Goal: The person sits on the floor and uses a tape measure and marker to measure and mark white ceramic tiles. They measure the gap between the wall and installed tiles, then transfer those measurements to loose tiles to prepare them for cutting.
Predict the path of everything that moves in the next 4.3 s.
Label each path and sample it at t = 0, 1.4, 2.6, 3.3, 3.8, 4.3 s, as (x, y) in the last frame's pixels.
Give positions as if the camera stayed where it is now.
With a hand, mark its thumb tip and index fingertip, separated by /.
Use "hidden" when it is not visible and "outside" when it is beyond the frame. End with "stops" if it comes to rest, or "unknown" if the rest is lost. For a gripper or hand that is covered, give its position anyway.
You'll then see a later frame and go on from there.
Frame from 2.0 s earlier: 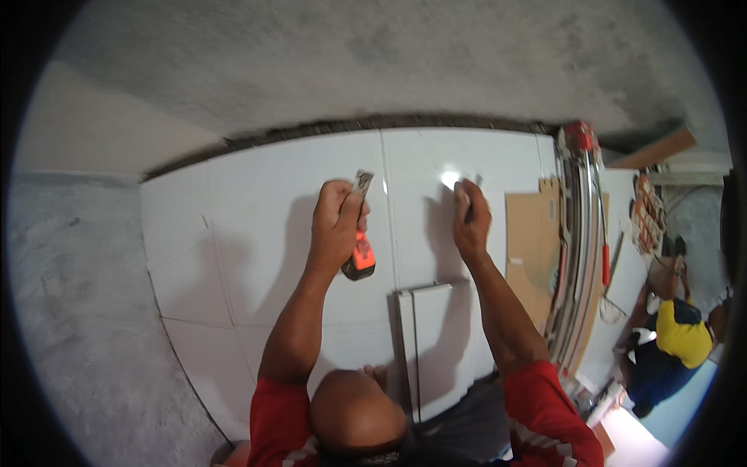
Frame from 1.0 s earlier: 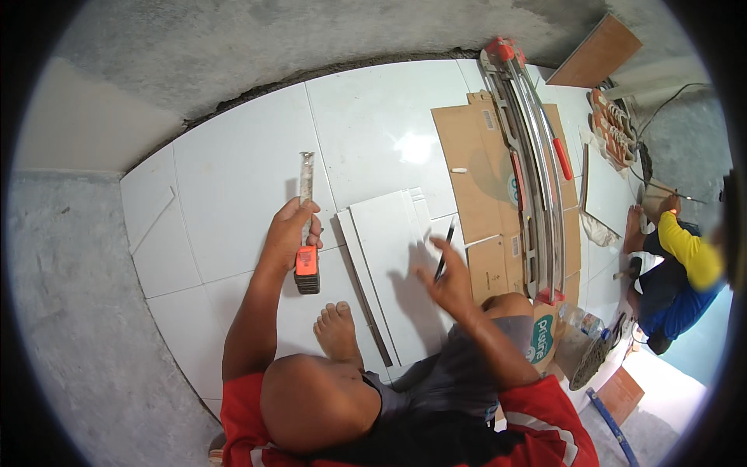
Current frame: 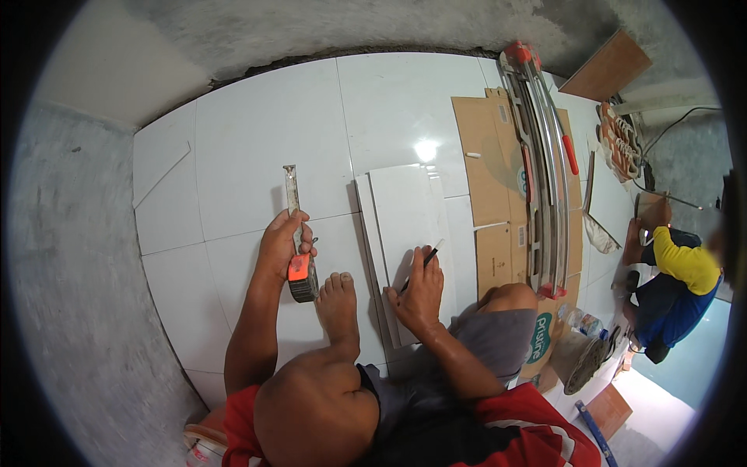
orange and black tape measure: (301, 274) (288, 277) (292, 288) (300, 218) (324, 153) (333, 116)
black marker with white end: (421, 267) (407, 283) (498, 225) (511, 214) (494, 158) (465, 123)
left hand: (299, 210)/(306, 218) (286, 214)/(292, 222) (304, 234)/(307, 242) (315, 158)/(317, 167) (331, 103)/(336, 112) (333, 75)/(336, 83)
right hand: (392, 290)/(420, 249) (400, 328)/(396, 282) (487, 223)/(492, 214) (500, 221)/(514, 195) (490, 171)/(481, 162) (466, 120)/(454, 122)

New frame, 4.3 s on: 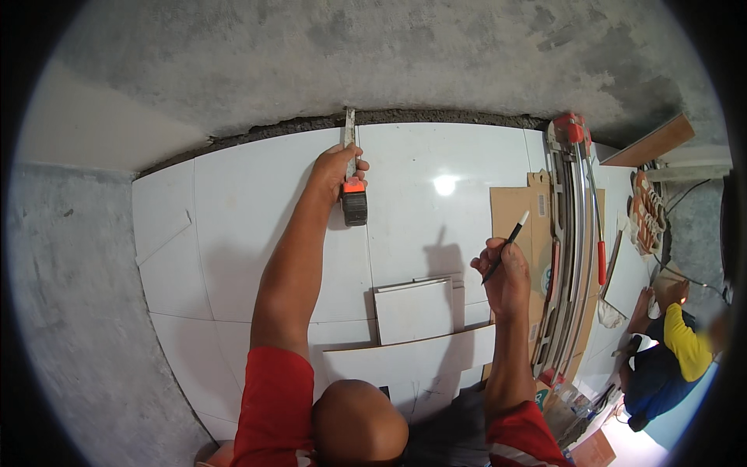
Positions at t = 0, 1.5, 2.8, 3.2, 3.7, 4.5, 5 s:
black marker with white end: (505, 246) (426, 212) stops
right hand: (507, 243)/(494, 241) (415, 204)/(425, 189) stops

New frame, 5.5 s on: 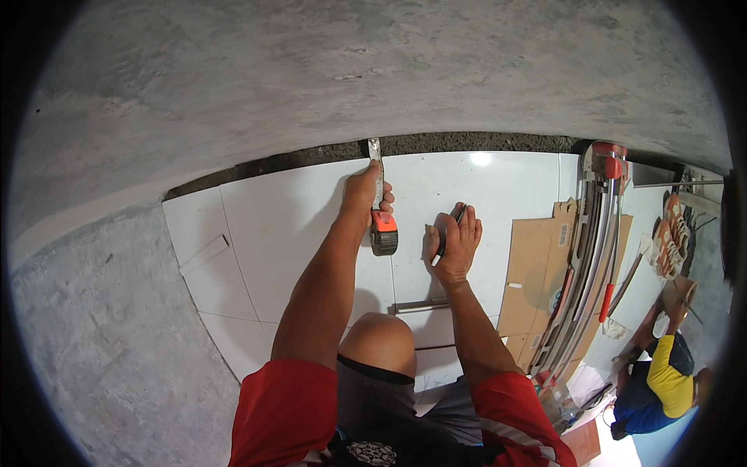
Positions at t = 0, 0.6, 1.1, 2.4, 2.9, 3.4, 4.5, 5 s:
orange and black tape measure: (383, 229) (383, 229) (382, 229) (402, 407) (448, 403) (456, 394) (446, 396) (447, 363)
black marker with white end: (447, 236) (448, 238) (447, 237) (529, 370) (532, 361) (511, 345) (511, 409) (510, 388)
left hand: (376, 161)/(384, 181) (375, 159)/(385, 179) (376, 159)/(384, 178) (472, 374)/(438, 385) (484, 370)/(471, 382) (493, 366)/(486, 370) (486, 399)/(471, 396) (484, 373)/(465, 366)
right hand: (434, 230)/(445, 215) (436, 230)/(445, 216) (435, 230)/(446, 216) (533, 361)/(533, 351) (535, 355)/(529, 347) (507, 341)/(504, 336) (506, 403)/(510, 397) (514, 379)/(510, 374)

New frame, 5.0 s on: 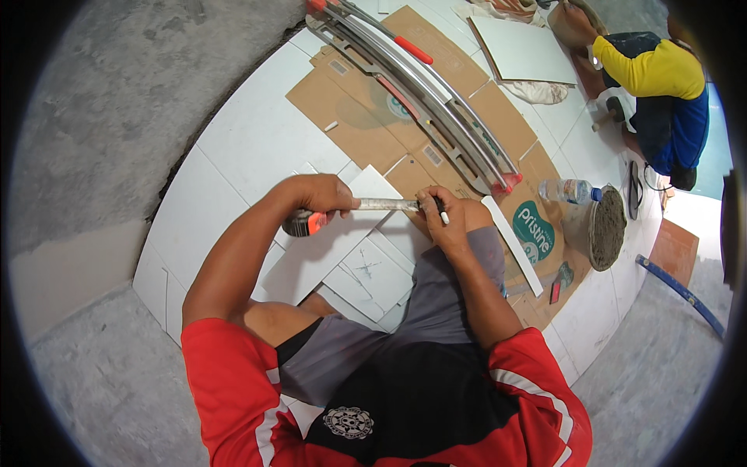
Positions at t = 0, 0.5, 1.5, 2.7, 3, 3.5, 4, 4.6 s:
orange and black tape measure: (308, 221) (317, 191) (333, 175) (337, 171) stops
black marker with white end: (440, 209) (435, 206) (432, 205) (425, 207) (427, 208) (418, 204) stops
left hand: (362, 206)/(342, 217) (355, 191)/(331, 193) (363, 178)/(343, 176) (370, 177)/(345, 170) stops
right hand: (425, 194)/(422, 196) (422, 192)/(418, 189) (416, 193)/(412, 192) (410, 195)/(413, 193) (408, 197)/(411, 193) (401, 201)/(402, 194) stops

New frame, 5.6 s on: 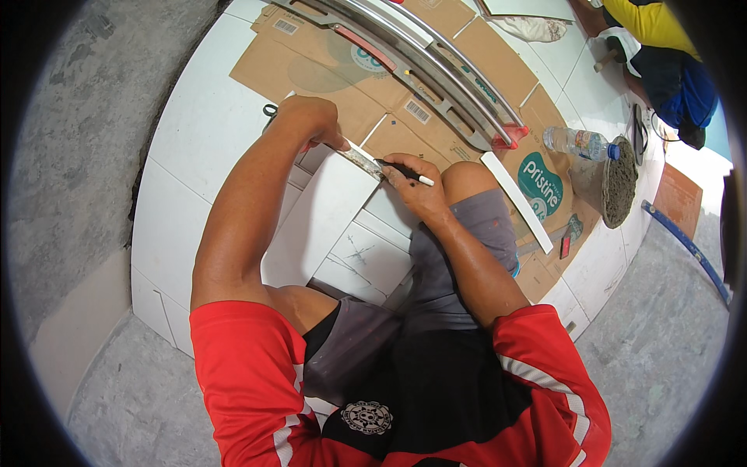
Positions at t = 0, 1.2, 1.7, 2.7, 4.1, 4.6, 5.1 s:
orange and black tape measure: (306, 148) (308, 148) (306, 148) (293, 162) (178, 272) (178, 281) (179, 279)
black marker with white end: (405, 172) (410, 167) (411, 167) (438, 162) (310, 70) (302, 78) (306, 77)
left hand: (340, 149)/(310, 145) (340, 150)/(311, 143) (339, 150)/(309, 144) (349, 155)/(310, 158) (153, 268)/(165, 268) stops
right hand: (385, 171)/(384, 163) (389, 165)/(390, 156) (391, 163)/(393, 154) (417, 144)/(416, 138) (290, 67)/(300, 57) (288, 74)/(294, 53) (291, 75)/(300, 53)

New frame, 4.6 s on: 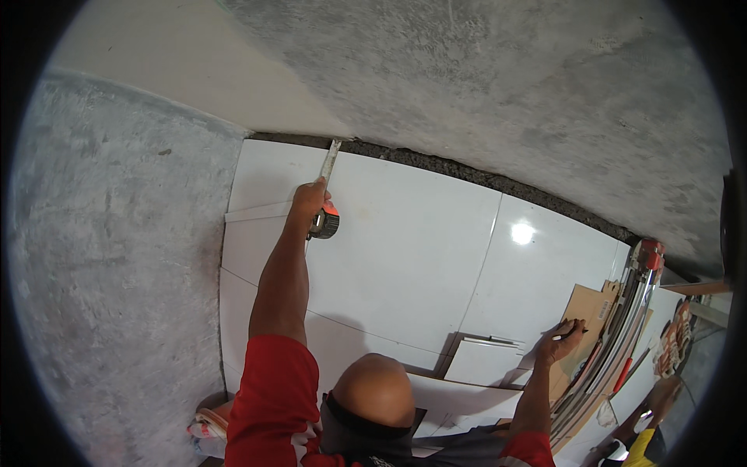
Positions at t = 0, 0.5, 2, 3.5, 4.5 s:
orange and black tape measure: (326, 219) (329, 219) (330, 217) (355, 364) (383, 395)
black marker with white end: (567, 334) (567, 334) (568, 333) (532, 436) (551, 372)
long white ceramic tile: (458, 403) (458, 403) (458, 403) (458, 403) (481, 375)
left hand: (322, 177)/(329, 196) (325, 177)/(329, 194) (327, 177)/(330, 197) (371, 336)/(370, 350) (408, 387)/(399, 393)
right hand: (570, 323)/(584, 321) (568, 322)/(583, 321) (566, 321)/(581, 320) (538, 425)/(546, 419) (562, 366)/(558, 353)

